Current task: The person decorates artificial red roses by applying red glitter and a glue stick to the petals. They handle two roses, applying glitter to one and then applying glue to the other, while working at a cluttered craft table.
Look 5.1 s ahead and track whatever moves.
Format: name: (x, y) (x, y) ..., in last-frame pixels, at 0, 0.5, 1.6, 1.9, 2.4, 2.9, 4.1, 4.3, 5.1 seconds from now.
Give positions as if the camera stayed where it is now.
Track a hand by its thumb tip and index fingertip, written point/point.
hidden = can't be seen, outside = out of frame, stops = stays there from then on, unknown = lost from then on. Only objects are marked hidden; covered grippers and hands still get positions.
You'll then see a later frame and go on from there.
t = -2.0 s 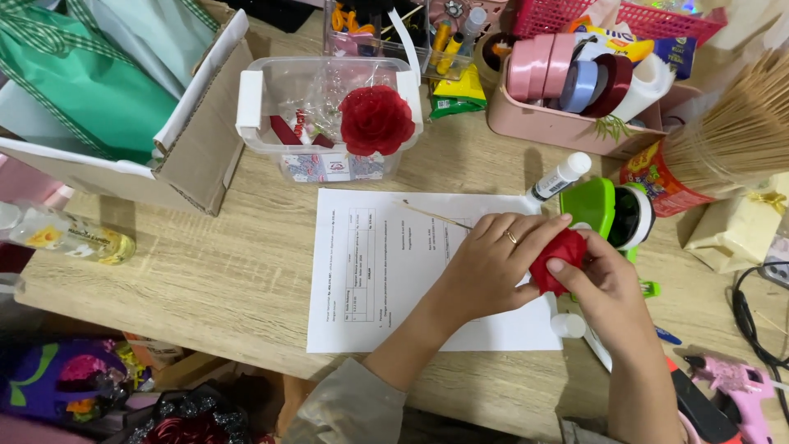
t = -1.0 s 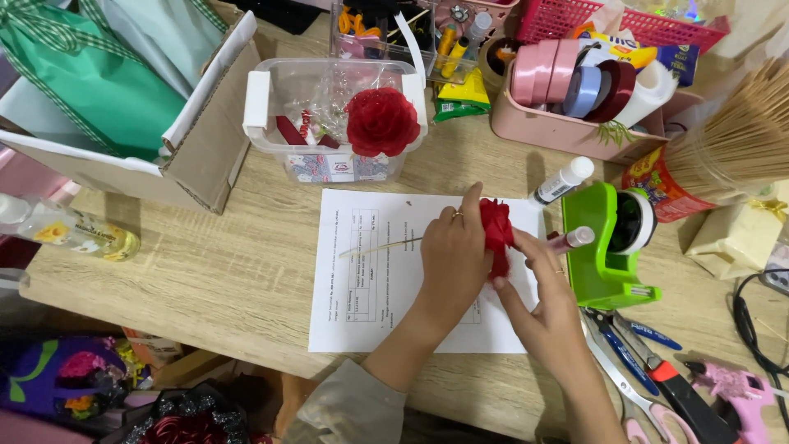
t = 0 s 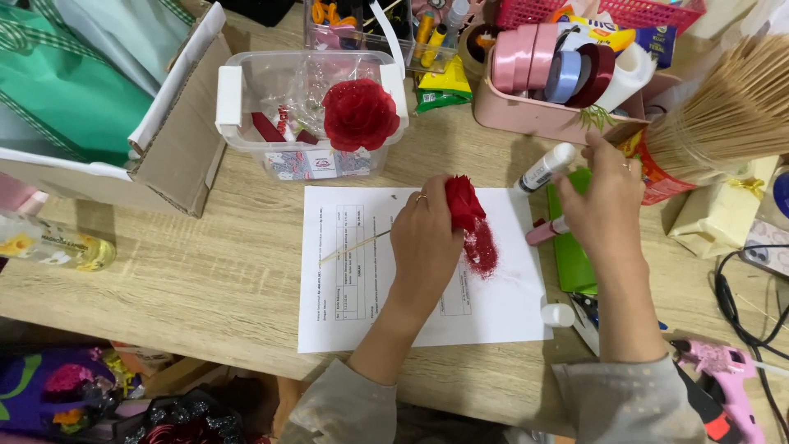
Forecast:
red artificial rose on a wooden stick: (462, 203) (472, 205) (478, 216) (504, 182) (561, 199) (523, 217) (510, 214) (518, 213) (511, 210)
white glue stick: (545, 169) (545, 162) (619, 201) (712, 187) outside (705, 188) (640, 206) (654, 188) (641, 189)
left hand: (447, 224)/(448, 183) (482, 205)/(459, 170) (486, 206)/(469, 179) (521, 214)/(503, 145) (590, 237)/(588, 164) (547, 229)/(539, 184) (541, 232)/(533, 182) (535, 222)/(528, 185) (528, 214)/(525, 182)
right hand: (559, 174)/(594, 133) (536, 174)/(567, 151) (637, 253)/(626, 169) (699, 196)/(724, 167) outside (670, 209)/(674, 171) (626, 223)/(622, 187) (633, 199)/(650, 174) (617, 209)/(631, 179)

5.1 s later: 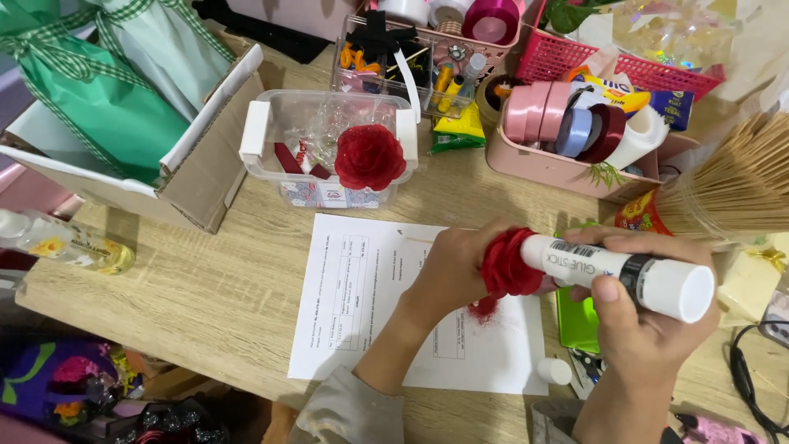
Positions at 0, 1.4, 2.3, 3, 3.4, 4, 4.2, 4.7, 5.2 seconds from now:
red artificial rose on a wooden stick: (508, 261) (500, 255) (500, 252) (500, 248) (499, 245) (496, 251) (497, 249) (500, 256) (511, 269)
white glue stick: (615, 271) (587, 288) (597, 291) (579, 286) (570, 294) (621, 286) (588, 304) (611, 270) (610, 264)
left hand: (525, 267)/(524, 236) (527, 270)/(520, 236) (515, 255)/(511, 226) (518, 263)/(513, 232) (506, 250)/(509, 230) (510, 251)/(505, 222) (498, 242)/(504, 223) (513, 255)/(511, 230) (514, 265)/(523, 238)
right hand: (603, 280)/(622, 250) (569, 293)/(583, 262) (572, 292)/(587, 264) (563, 297)/(583, 261) (552, 306)/(568, 270) (605, 289)/(628, 259) (567, 313)/(582, 278) (597, 274)/(612, 248) (598, 270)/(624, 239)

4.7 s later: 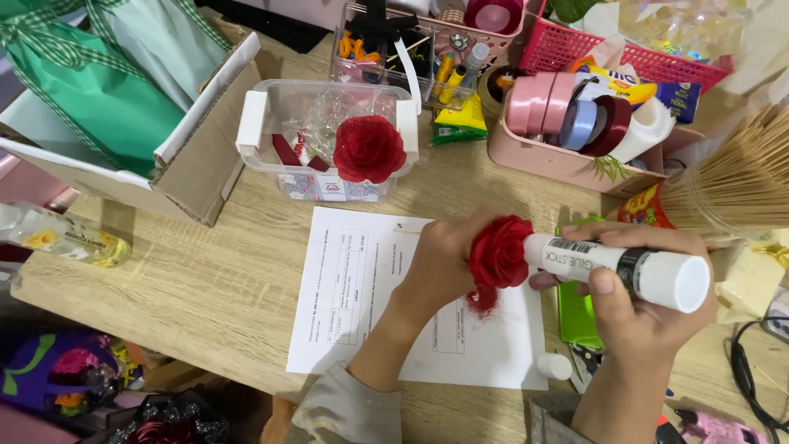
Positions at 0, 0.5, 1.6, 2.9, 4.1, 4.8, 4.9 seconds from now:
red artificial rose on a wooden stick: (501, 252) (512, 265) (503, 264) (508, 260) (509, 260) (503, 253) (502, 251)
white glue stick: (615, 266) (614, 261) (603, 261) (624, 237) (616, 243) (609, 265) (605, 262)
right hand: (601, 271)/(616, 244) (602, 266)/(629, 235) (608, 268)/(619, 233) (623, 225)/(625, 214) (613, 246)/(630, 221) (596, 274)/(624, 241) (592, 270)/(617, 241)

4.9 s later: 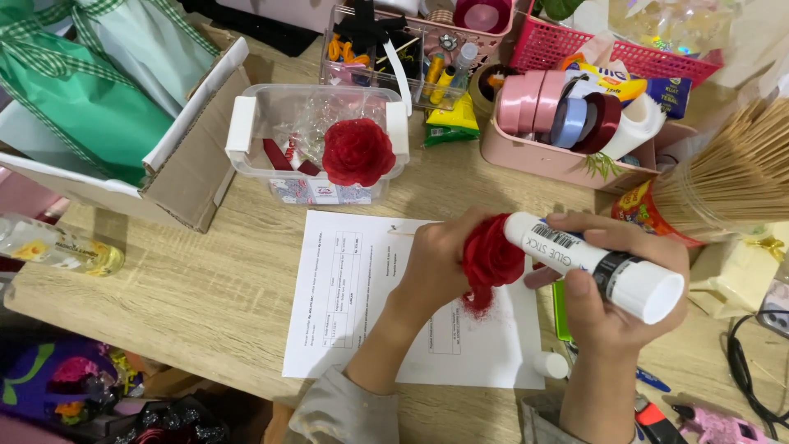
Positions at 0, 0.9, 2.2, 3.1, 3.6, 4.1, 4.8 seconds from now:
red artificial rose on a wooden stick: (493, 252) (489, 237) (497, 230) (483, 232) (485, 231) (483, 233) (476, 234)
white glue stick: (592, 261) (601, 289) (550, 285) (574, 303) (540, 307) (587, 327) (598, 296)
left hand: (500, 249)/(503, 221) (493, 235)/(491, 208) (492, 242)/(490, 218) (496, 237)/(482, 210) (490, 237)/(480, 214) (490, 233)/(480, 211) (494, 234)/(478, 207)
right hand: (579, 270)/(604, 240) (582, 289)/(593, 263) (535, 298)/(556, 261) (567, 310)/(571, 274) (528, 324)/(540, 283) (583, 346)/(595, 298) (582, 300)/(593, 267)

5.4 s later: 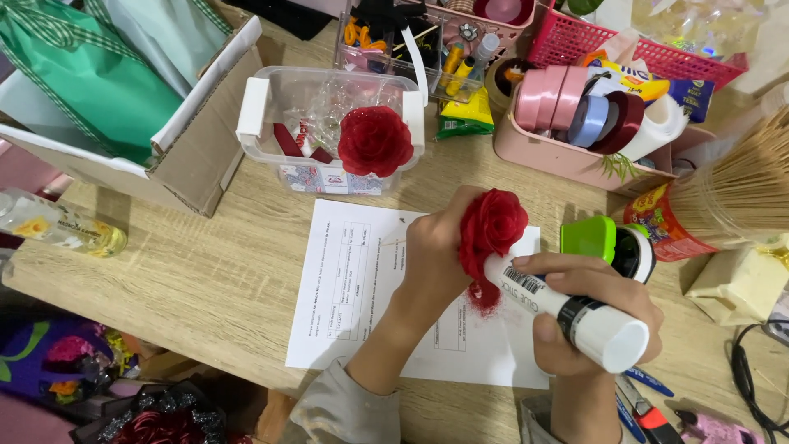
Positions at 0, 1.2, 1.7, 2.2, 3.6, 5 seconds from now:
red artificial rose on a wooden stick: (493, 227) (501, 228) (496, 231) (503, 232) (513, 246) (536, 251)
white glue stick: (563, 306) (563, 301) (549, 305) (591, 305) (645, 301) (573, 309)
left hand: (497, 225)/(488, 209) (491, 228)/(493, 209) (496, 230)/(488, 206) (497, 223)/(495, 204) (510, 240)/(508, 218) (527, 274)/(542, 236)
right hand: (543, 313)/(557, 282) (552, 312)/(571, 275) (529, 310)/(540, 275) (586, 312)/(585, 276) (643, 312)/(650, 271) (545, 313)/(561, 283)

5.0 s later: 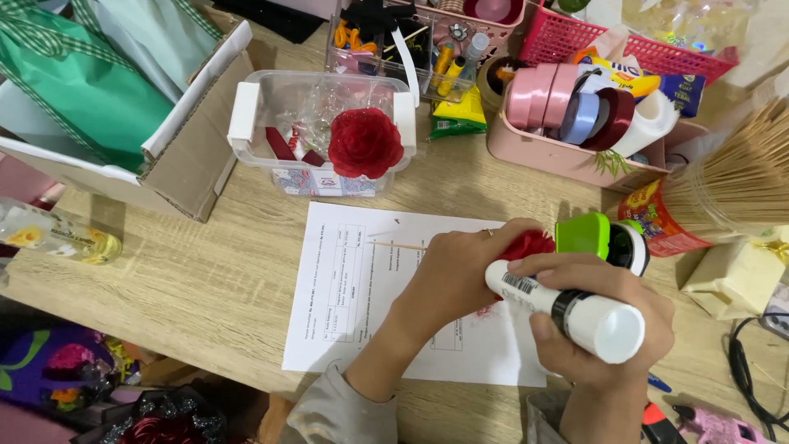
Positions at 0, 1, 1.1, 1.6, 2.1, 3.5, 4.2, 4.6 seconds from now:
red artificial rose on a wooden stick: (528, 249) (526, 266) (523, 263) (521, 255) (525, 272) (529, 270) (521, 265) (514, 266)
white glue stick: (562, 306) (642, 271) (649, 288) (590, 288) (604, 268) (624, 250) (659, 289) (692, 272)
left hand: (520, 272)/(533, 234) (524, 275)/(534, 228) (527, 276)/(533, 228) (532, 279)/(533, 239) (506, 271)/(521, 242) (511, 270)/(527, 228) (522, 273)/(516, 227) (528, 267)/(519, 232)
right hand: (534, 311)/(549, 281) (645, 276)/(664, 244) (651, 290)/(666, 258) (572, 289)/(587, 260) (583, 264)/(612, 244) (619, 245)/(636, 222) (674, 294)/(674, 259) (707, 273)/(708, 239)

